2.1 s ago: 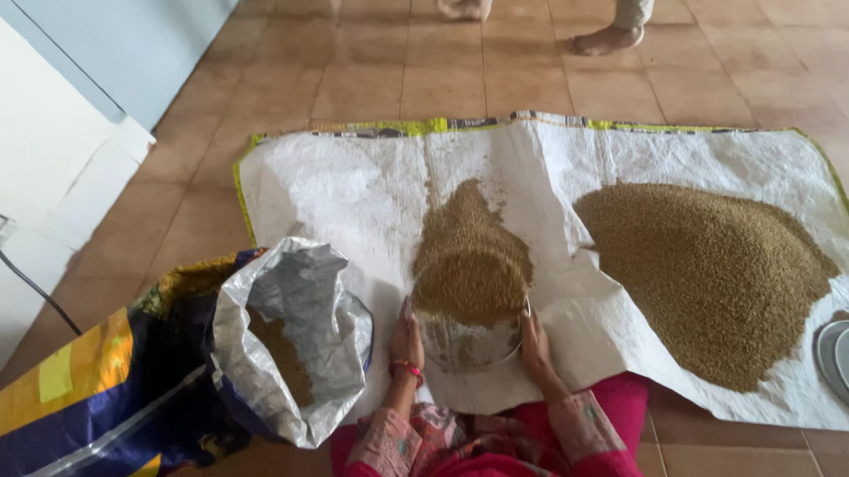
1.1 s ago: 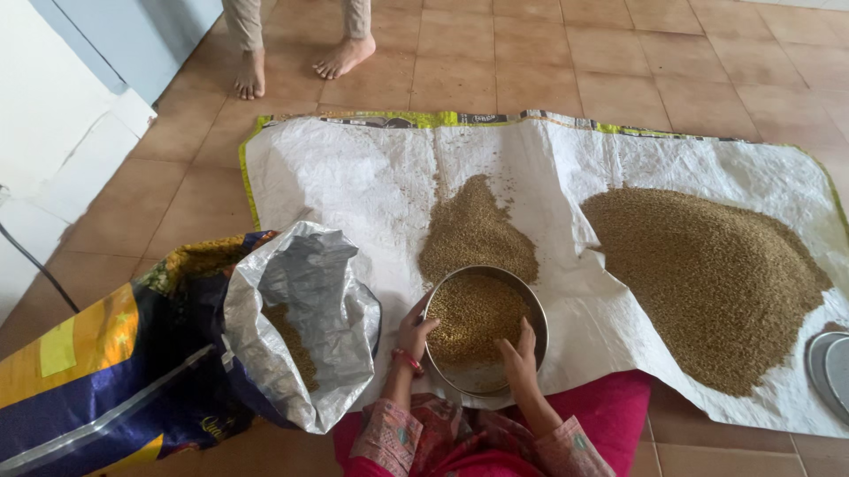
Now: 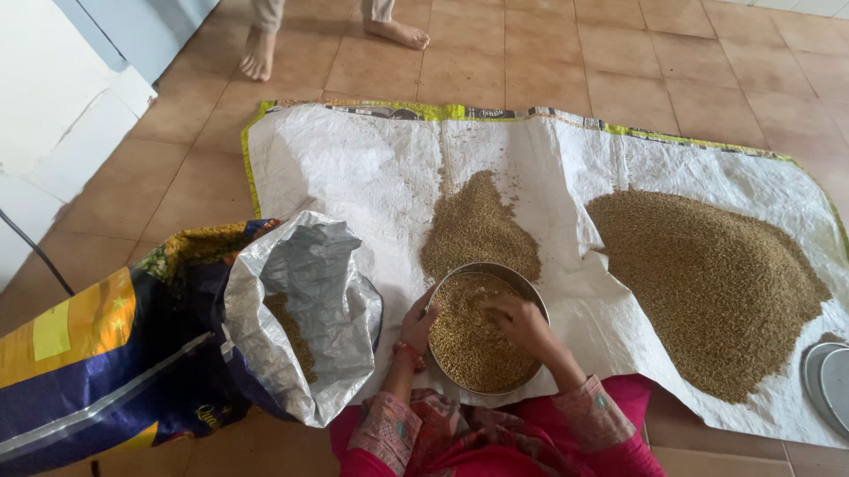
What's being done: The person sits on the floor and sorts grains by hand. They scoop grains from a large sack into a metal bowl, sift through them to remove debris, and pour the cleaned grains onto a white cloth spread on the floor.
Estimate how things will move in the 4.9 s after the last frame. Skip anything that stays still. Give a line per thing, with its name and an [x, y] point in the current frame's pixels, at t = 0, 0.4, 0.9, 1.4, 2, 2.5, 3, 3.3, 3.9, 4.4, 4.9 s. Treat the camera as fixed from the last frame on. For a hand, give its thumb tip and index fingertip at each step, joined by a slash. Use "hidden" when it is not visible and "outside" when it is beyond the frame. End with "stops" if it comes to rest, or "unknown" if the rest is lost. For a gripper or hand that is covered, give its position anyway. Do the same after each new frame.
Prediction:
round metal sieve: [486, 329] [490, 329] [486, 327] [509, 334] [476, 309] [480, 315] [482, 323] [482, 323] stops
left hand: [439, 306]/[436, 287] [439, 304]/[437, 286] [434, 303]/[433, 288] [458, 303]/[457, 288] [429, 292]/[427, 277] [431, 293]/[431, 278] [430, 294]/[428, 279] [428, 296]/[427, 280] [423, 293]/[428, 282] [430, 297]/[434, 285] [430, 298]/[435, 285]
right hand: [499, 316]/[483, 306] [500, 308]/[498, 288] [494, 368]/[471, 357] [500, 321]/[508, 273] [565, 269]/[548, 159] [481, 315]/[475, 286] [462, 375]/[449, 373] [453, 367]/[445, 369] [464, 358]/[448, 352] [503, 308]/[504, 282] [454, 314]/[439, 298]

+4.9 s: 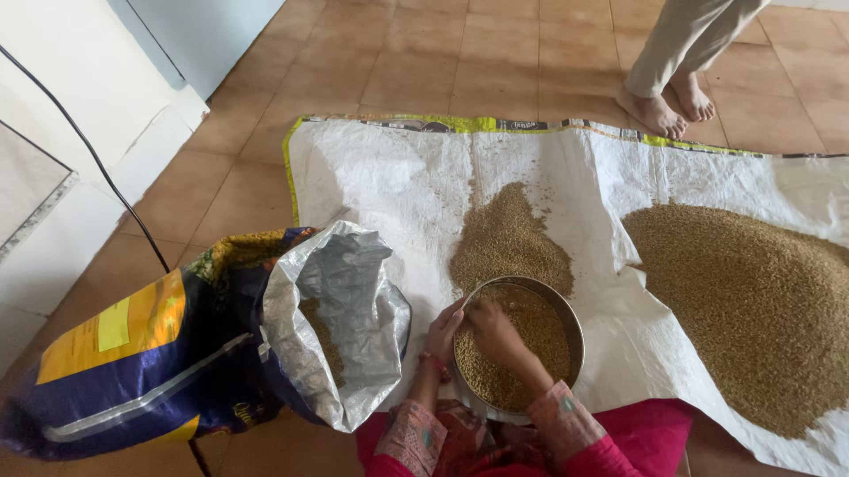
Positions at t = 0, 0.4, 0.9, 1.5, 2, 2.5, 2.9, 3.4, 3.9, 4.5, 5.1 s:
right hand: [484, 330]/[469, 313] [549, 366]/[525, 353] [516, 355]/[509, 332] [532, 337]/[535, 310] [500, 343]/[492, 321] [540, 316]/[545, 292] [491, 359]/[467, 345] [549, 352]/[550, 327] [543, 332]/[541, 312] [552, 389]/[546, 394] [541, 367]/[528, 358]

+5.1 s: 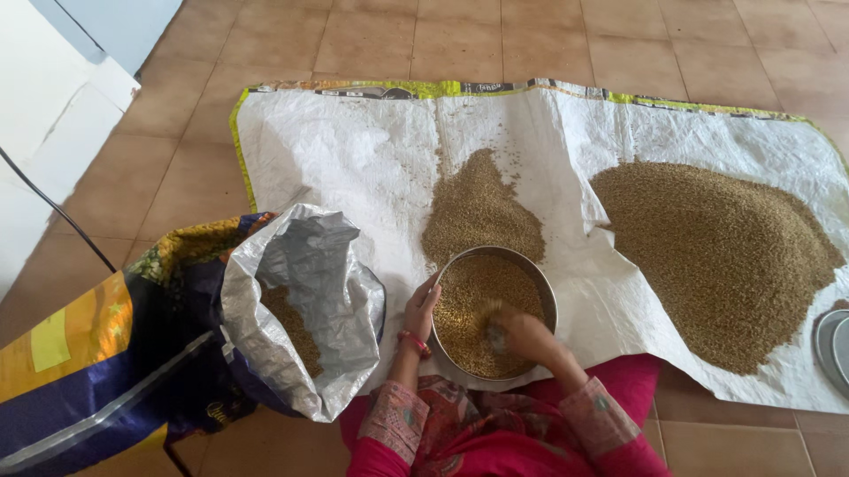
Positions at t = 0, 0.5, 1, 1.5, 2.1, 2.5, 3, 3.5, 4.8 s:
round metal sieve: [494, 313] [494, 312] [493, 313] [492, 312] [489, 311] [521, 277] [527, 272] [505, 272] [506, 267]
left hand: [437, 288]/[437, 273] [437, 288]/[438, 274] [439, 286]/[440, 271] [436, 289]/[438, 274] [434, 296]/[426, 268] [473, 299]/[453, 272] [450, 281]/[456, 267] [434, 270]/[447, 268] [431, 267]/[437, 253]
right hand: [515, 334]/[502, 326] [475, 347]/[464, 343] [512, 325]/[500, 314] [482, 288]/[468, 260] [551, 286]/[529, 291] [599, 276]/[569, 266] [605, 275]/[575, 262] [595, 284]/[564, 274] [590, 278]/[549, 270]

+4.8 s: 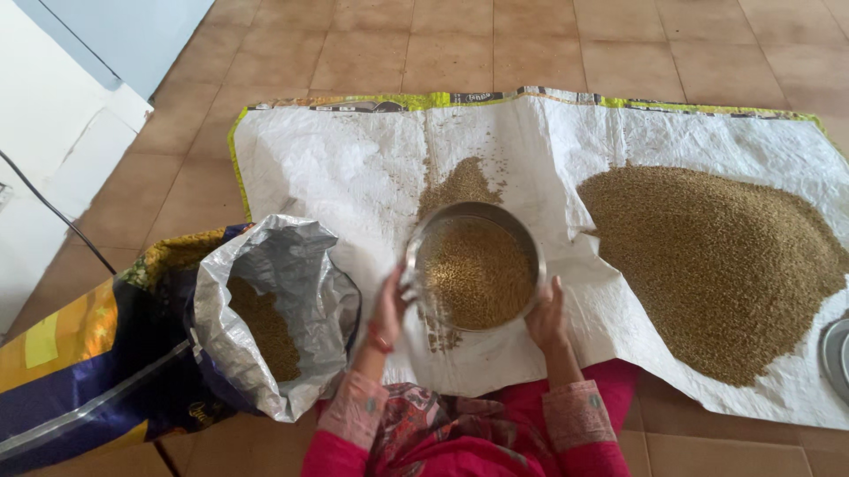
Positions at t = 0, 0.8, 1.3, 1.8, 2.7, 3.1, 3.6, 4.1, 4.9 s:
round metal sieve: [474, 268] [494, 272] [497, 280] [530, 251] [521, 259] [460, 301] [455, 289] [472, 278] [442, 287]
left hand: [395, 268]/[406, 255] [400, 281]/[419, 269] [445, 314]/[427, 275] [436, 365]/[441, 357] [457, 361]/[446, 329] [384, 285]/[412, 274] [380, 271]/[396, 267] [400, 271]/[412, 267] [372, 270]/[383, 256]
right hand: [559, 277]/[521, 270] [572, 278]/[536, 270] [545, 298]/[540, 278] [560, 293]/[565, 273] [556, 296]/[567, 269] [518, 299]/[512, 278] [547, 282]/[510, 270] [569, 274]/[529, 267] [551, 280]/[511, 269]

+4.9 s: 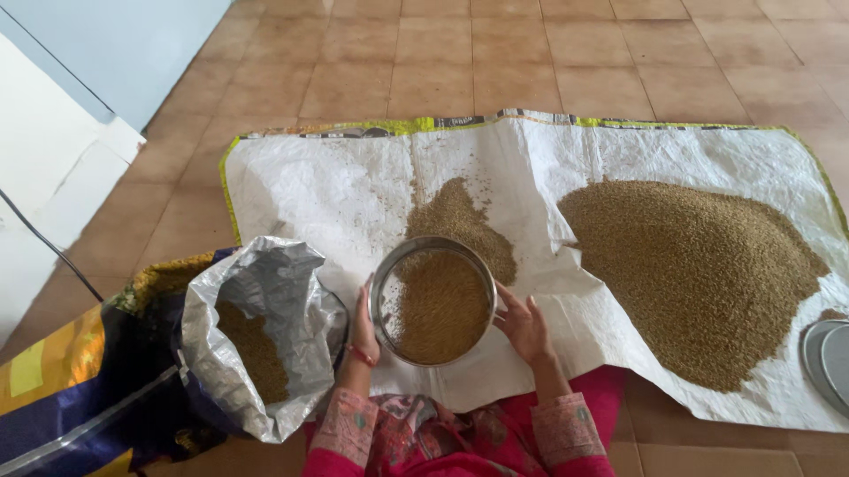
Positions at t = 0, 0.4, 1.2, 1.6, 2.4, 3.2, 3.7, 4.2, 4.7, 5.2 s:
round metal sieve: [432, 302] [450, 309] [514, 224] [658, 171] [754, 176] [568, 163] [549, 162] [466, 212] [418, 259] [279, 303]
left hand: [363, 288]/[374, 274] [389, 305]/[386, 289] [487, 246]/[470, 232] [655, 199]/[616, 174] [709, 212]/[734, 168] [540, 210]/[524, 162] [522, 206]/[504, 160] [455, 247]/[426, 223] [366, 296]/[361, 279] [168, 373]/[155, 373]
right hand: [537, 292]/[498, 283] [509, 311]/[503, 287] [551, 291]/[521, 286] [557, 288]/[526, 284] [552, 290]/[529, 280] [578, 270]/[580, 269] [588, 261]/[588, 263] [564, 261]/[570, 258] [470, 290]/[450, 283] [336, 307]/[341, 273]

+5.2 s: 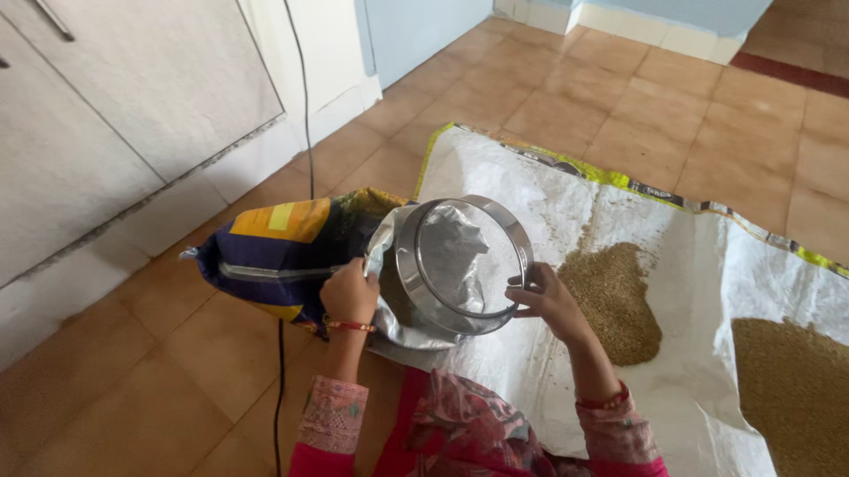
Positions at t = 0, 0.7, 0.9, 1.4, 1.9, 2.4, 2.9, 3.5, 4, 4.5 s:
round metal sieve: [464, 265] [398, 262] [395, 264] [416, 261] [435, 263] [444, 266] [496, 282] [600, 345] stops
small orange wrapper scrap: hidden hidden hidden hidden hidden hidden [458, 280] [458, 280] [542, 306] [626, 332]
left hand: [373, 270]/[364, 266] [358, 265]/[353, 253] [367, 268]/[363, 254] [376, 272]/[373, 255] [390, 277]/[386, 259] [387, 278]/[379, 260] [426, 295]/[410, 269] [573, 339]/[574, 321] [585, 339]/[583, 341] [607, 334]/[600, 332]
right hand: [510, 291]/[520, 269] [401, 287]/[408, 250] [387, 290]/[409, 251] [421, 285]/[440, 274] [431, 300]/[460, 288] [464, 299]/[484, 297] [542, 322]/[531, 324] [636, 397]/[622, 391] stops

